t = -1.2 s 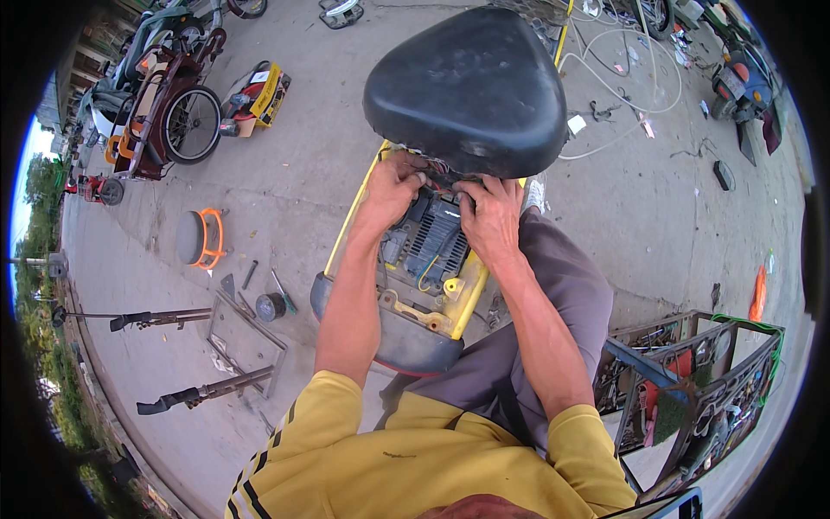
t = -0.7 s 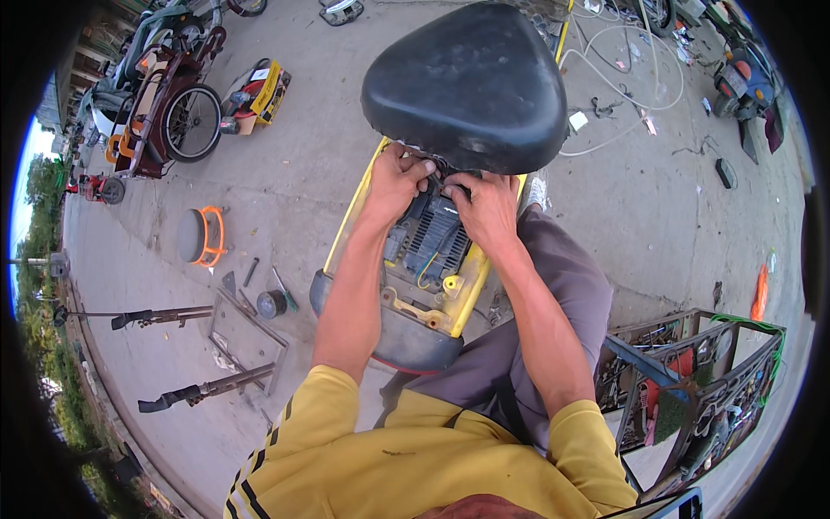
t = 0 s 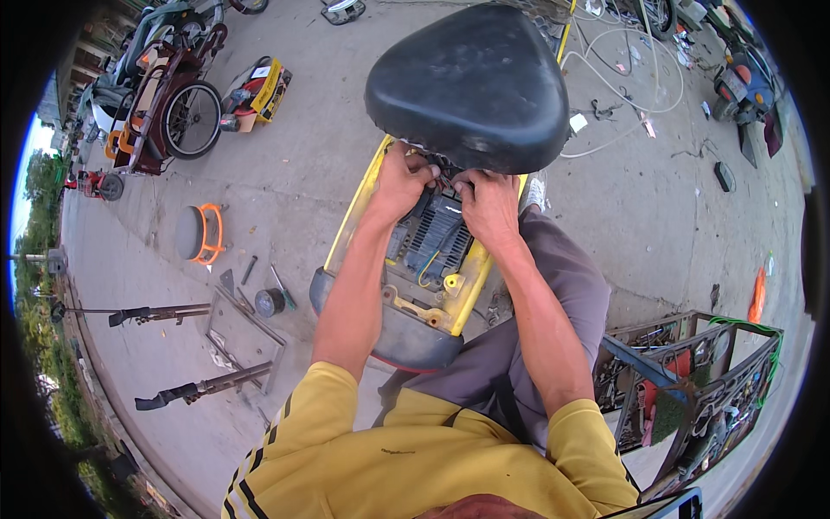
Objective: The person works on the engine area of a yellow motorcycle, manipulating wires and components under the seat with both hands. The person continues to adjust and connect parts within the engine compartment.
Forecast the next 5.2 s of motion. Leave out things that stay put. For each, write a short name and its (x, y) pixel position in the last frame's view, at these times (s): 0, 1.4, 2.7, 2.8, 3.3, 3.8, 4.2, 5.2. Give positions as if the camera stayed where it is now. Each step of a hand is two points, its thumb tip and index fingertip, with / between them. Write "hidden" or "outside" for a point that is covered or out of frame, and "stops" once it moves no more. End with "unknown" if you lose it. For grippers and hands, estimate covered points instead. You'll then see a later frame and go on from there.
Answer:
wire bundle with white connector: (444, 175) (444, 182) (449, 184) (448, 181) (448, 182) (444, 179) (456, 193) (474, 186)
left hand: (434, 172)/(424, 147) (437, 192)/(444, 171) (443, 190)/(446, 174) (441, 188)/(447, 173) (440, 187)/(445, 173) (429, 173)/(430, 161) (440, 184)/(443, 171) (451, 184)/(453, 180)
right hand: (460, 186)/(459, 181) (463, 193)/(461, 186) (468, 189)/(463, 184) (468, 188)/(464, 182) (467, 187)/(463, 182) (466, 187)/(463, 182) (463, 207)/(466, 176) (480, 193)/(466, 183)

